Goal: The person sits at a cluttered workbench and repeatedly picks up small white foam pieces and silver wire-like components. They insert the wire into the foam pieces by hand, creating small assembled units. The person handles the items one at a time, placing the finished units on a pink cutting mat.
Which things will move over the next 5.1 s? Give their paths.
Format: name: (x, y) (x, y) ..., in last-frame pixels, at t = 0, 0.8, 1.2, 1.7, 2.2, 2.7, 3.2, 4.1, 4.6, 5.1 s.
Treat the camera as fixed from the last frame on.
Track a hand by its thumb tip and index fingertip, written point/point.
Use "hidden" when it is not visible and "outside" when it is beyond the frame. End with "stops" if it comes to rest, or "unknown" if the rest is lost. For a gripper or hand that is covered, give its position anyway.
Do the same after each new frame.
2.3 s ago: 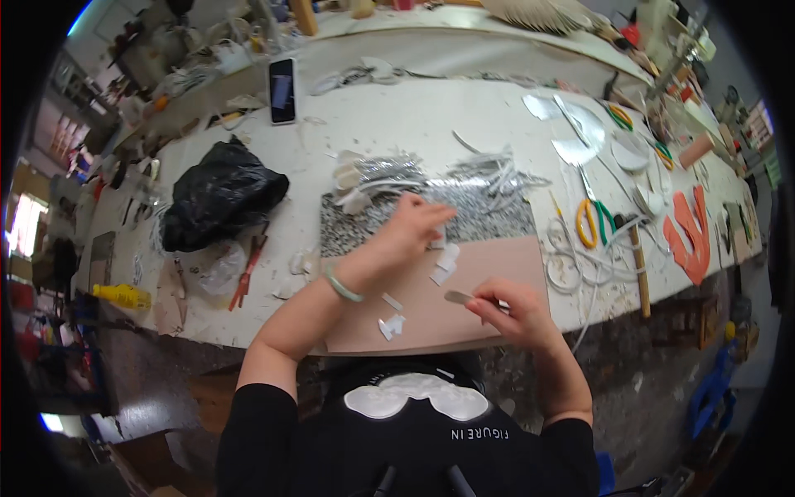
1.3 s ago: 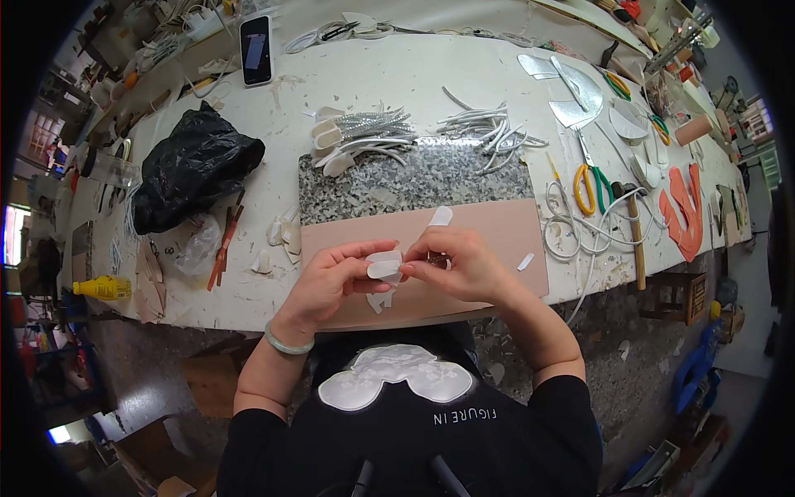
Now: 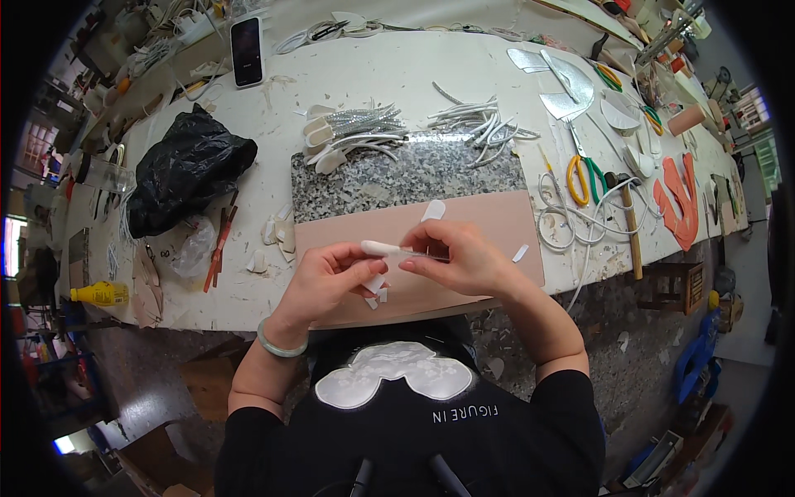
silver cord strip: (420, 256) (380, 252) (346, 119) hidden hidden hidden hidden hidden hidden hidden
beige adhesive tab: (379, 248) (347, 259) (316, 125) (315, 126) hidden hidden hidden hidden hidden hidden
white rounded foam tab: (376, 246) (344, 261) (315, 128) hidden hidden hidden hidden hidden hidden hidden
beige adhesive tab: hidden hidden hidden hidden hidden (335, 241) (341, 237) (351, 258) (381, 258) (400, 258)
left hand: (376, 263)/(385, 252) (369, 262)/(369, 256) (360, 247)/(359, 228) (322, 254)/(316, 234) (289, 244)/(281, 236) (325, 251)/(332, 238) (323, 240)/(332, 235) (350, 270)/(356, 260) (358, 262)/(365, 267) (394, 267)/(391, 241)
right hand: (407, 265)/(410, 253) (389, 263)/(390, 253) (356, 135)/(343, 130) (334, 138)/(324, 122) (371, 260)/(361, 240) (342, 255)/(329, 227) (369, 233)/(357, 215) (372, 270)/(357, 254) (436, 265)/(435, 264) (435, 231)/(424, 203)

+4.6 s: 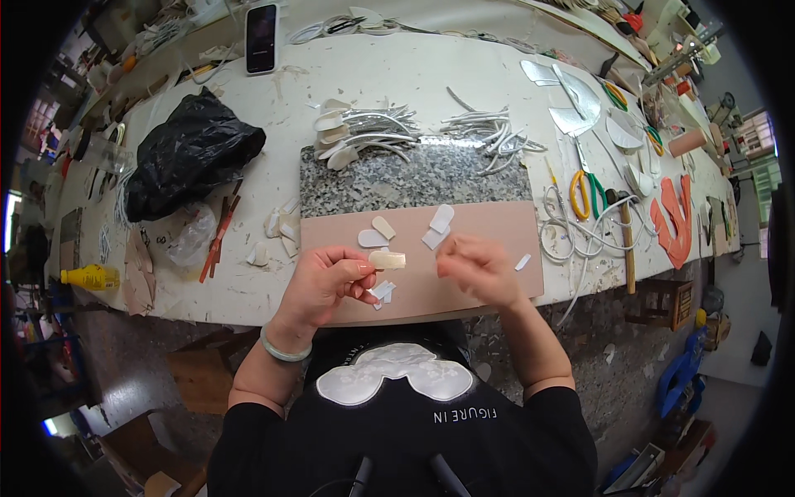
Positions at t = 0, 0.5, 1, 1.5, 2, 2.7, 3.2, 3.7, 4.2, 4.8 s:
beige adhesive tab: (388, 260) (407, 261) (352, 261) (364, 257) (349, 272) (350, 263) (384, 257) (375, 242) (360, 259) (380, 250)
silver cord strip: hidden hidden hidden hidden hidden hidden hidden hidden (524, 141) (402, 247)
bunch of silver cord strips: (492, 135) (492, 135) (490, 140) (501, 183) stops
left hand: (364, 263)/(371, 268) (400, 269)/(398, 243) (358, 272)/(357, 244) (357, 265)/(355, 249) (348, 275)/(344, 267) (344, 268)/(342, 258) (373, 264)/(371, 250) (358, 257)/(358, 236) (355, 263)/(352, 252) (365, 266)/(366, 252)
right hand: (444, 269)/(442, 269) (443, 235)/(435, 207) (466, 137)/(479, 123) (492, 196)/(499, 167) (465, 130)/(458, 123) (483, 137)/(478, 134) (463, 164)/(466, 152) (477, 169)/(475, 163) (526, 123)/(521, 118) (414, 253)/(408, 238)

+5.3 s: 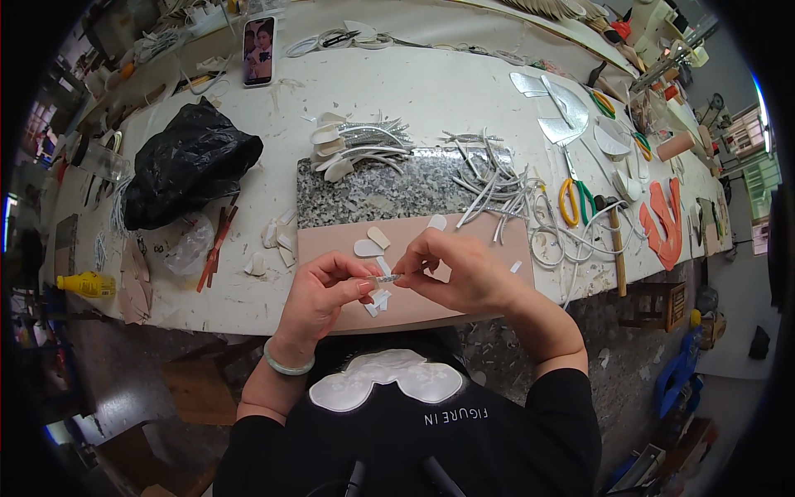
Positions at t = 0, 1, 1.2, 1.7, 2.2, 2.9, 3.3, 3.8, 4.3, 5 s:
beige adhesive tab: (376, 280) (379, 280) (370, 287) (410, 289) (393, 263) (380, 275) (383, 275) (381, 277) (360, 258) (327, 133)
white rounded foam tab: (368, 248) (368, 248) (368, 248) (371, 249) (355, 252) (380, 264) (380, 272) (377, 276) (357, 258) (331, 137)
silver cord strip: (397, 276) (401, 277) (401, 286) (439, 293) (420, 277) (408, 272) (408, 274) (403, 277) (387, 254) (373, 128)
left hand: (366, 286)/(364, 275) (373, 282)/(368, 272) (379, 288)/(373, 261) (361, 246)/(358, 225) (363, 258)/(364, 245) (367, 259)/(384, 255) (377, 275)/(385, 261) (376, 276)/(380, 262) (355, 261)/(362, 248) (349, 223)/(345, 207)
right hand: (406, 283)/(412, 263) (401, 293)/(396, 261) (395, 301)/(395, 280) (425, 297)/(428, 292) (412, 295)/(404, 265) (404, 281)/(406, 268) (405, 285)/(406, 273) (400, 288)/(401, 276) (395, 259)/(391, 247) (386, 133)/(388, 122)

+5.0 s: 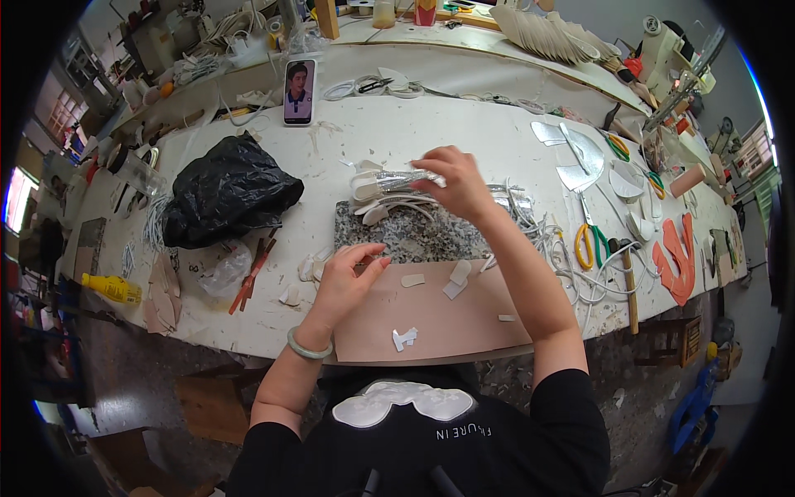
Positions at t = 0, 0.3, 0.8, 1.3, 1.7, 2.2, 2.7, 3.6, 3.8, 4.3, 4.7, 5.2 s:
beige adhesive tab: (412, 280) (412, 280) (414, 279) (404, 272) (402, 283) (403, 301) (419, 306) (408, 294) (402, 290) (394, 297) stops
silver cord strip: hidden (480, 186) (510, 195) (537, 187) (436, 280) (410, 316) (461, 304) (446, 308) (441, 286) (412, 302) stops
left hand: (380, 263)/(377, 249) (397, 273)/(393, 262) (409, 286)/(401, 275) (396, 273)/(393, 271) (397, 293)/(405, 283) (398, 304)/(403, 299) (396, 307)/(404, 310) (388, 298)/(392, 288) (379, 287)/(385, 278) (390, 304)/(385, 285) stops
right hand: (416, 182)/(418, 171) (478, 189)/(486, 188) (509, 177)/(507, 169) (536, 189)/(527, 174) (413, 291)/(408, 274) (412, 318)/(405, 294) (442, 322)/(439, 310) (424, 315)/(428, 284) (430, 303)/(430, 271) (422, 309)/(414, 298) (420, 310)/(410, 306) (418, 308)/(408, 306)

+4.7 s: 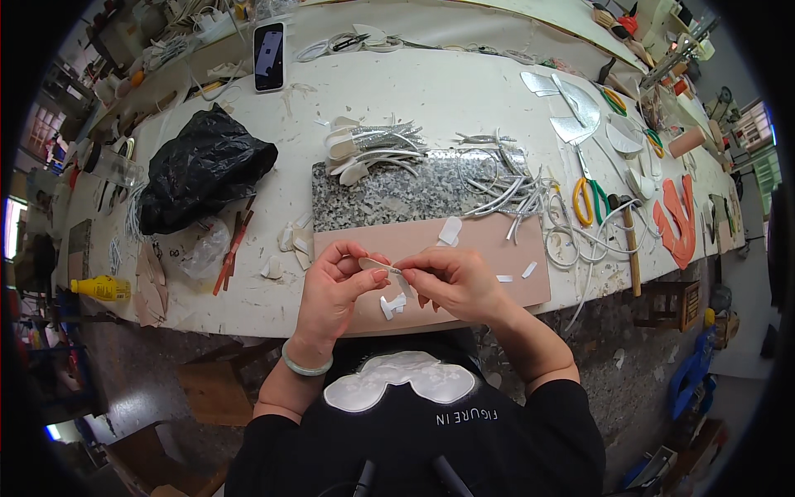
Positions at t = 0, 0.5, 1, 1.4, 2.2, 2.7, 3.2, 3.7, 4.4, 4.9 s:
beige adhesive tab: (374, 263) (373, 264) (376, 271) (427, 263) (427, 288) (393, 263) (384, 261) (383, 265) (379, 266) (368, 267)
silver cord strip: (397, 268) (396, 267) (400, 272) (455, 275) (447, 291) (419, 269) (414, 262) (413, 263) (408, 265) (398, 265)
white rounded foam tab: (451, 227) (451, 227) (451, 227) (451, 227) (410, 227) (380, 244) (385, 252) (383, 262) (377, 265) (366, 267)
white rounded foam tab: (443, 247) (443, 247) (443, 247) (443, 247) (410, 251) stops
left hand: (376, 273)/(363, 252) (376, 270)/(364, 251) (375, 270)/(365, 253) (376, 254)/(375, 231) (423, 238)/(414, 221) (371, 236)/(378, 225) (371, 269)/(386, 240) (371, 275)/(390, 246) (386, 271)/(388, 250) (379, 268)/(385, 265)
right hand: (409, 275)/(398, 270) (406, 273)/(395, 271) (391, 281)/(392, 266) (438, 283)/(441, 278) (448, 295)/(437, 295) (415, 282)/(400, 259) (411, 270)/(412, 260) (411, 269)/(414, 261) (409, 273)/(414, 266) (403, 276)/(406, 266)

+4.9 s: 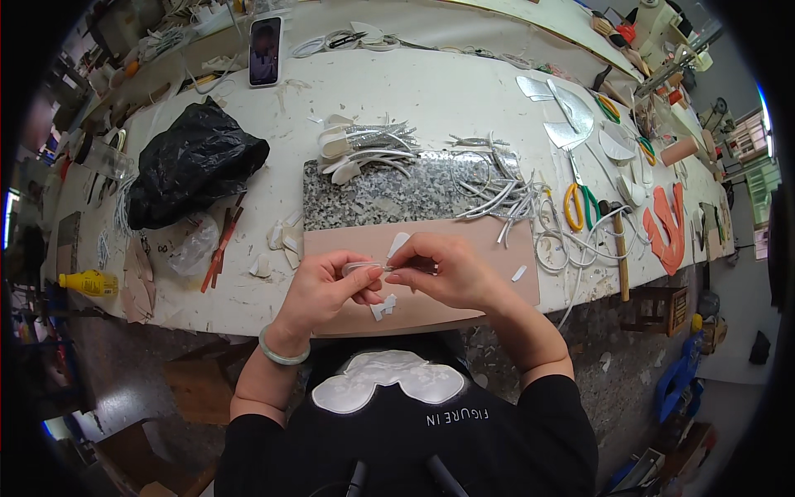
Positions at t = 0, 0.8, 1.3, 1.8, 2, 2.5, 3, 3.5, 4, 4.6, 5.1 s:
beige adhesive tab: (359, 267) (337, 133) hidden hidden hidden hidden hidden hidden hidden hidden hidden
silver cord strip: (389, 266) (373, 131) hidden hidden hidden hidden hidden hidden hidden hidden hidden
white rounded foam tab: (358, 267) (337, 134) hidden hidden hidden hidden hidden hidden hidden hidden hidden
silver cord strip: hidden hidden (480, 190) (483, 164) (482, 191) (457, 236) (394, 270) (335, 264) (356, 275) (426, 231) (406, 268)
beige adhesive tab: hidden hidden hidden hidden hidden hidden hidden (321, 241) (338, 240) (360, 243) (366, 267)
left hand: (370, 269)/(376, 265) (329, 255)/(327, 237) (401, 249)/(401, 226) (352, 250)/(342, 237) (237, 219)/(234, 209) (206, 153)/(192, 135) (292, 249)/(282, 238) (318, 253)/(315, 236) (344, 256)/(332, 230) (339, 254)/(343, 236) (362, 277)/(355, 273)
right hand: (395, 277)/(398, 267) (383, 123)/(381, 110) (474, 179)/(479, 170) (479, 170)/(481, 159) (479, 189)/(482, 184) (442, 243)/(444, 220) (391, 279)/(392, 260) (348, 257)/(327, 239) (366, 268)/(349, 244) (410, 236)/(403, 225) (405, 275)/(393, 258)

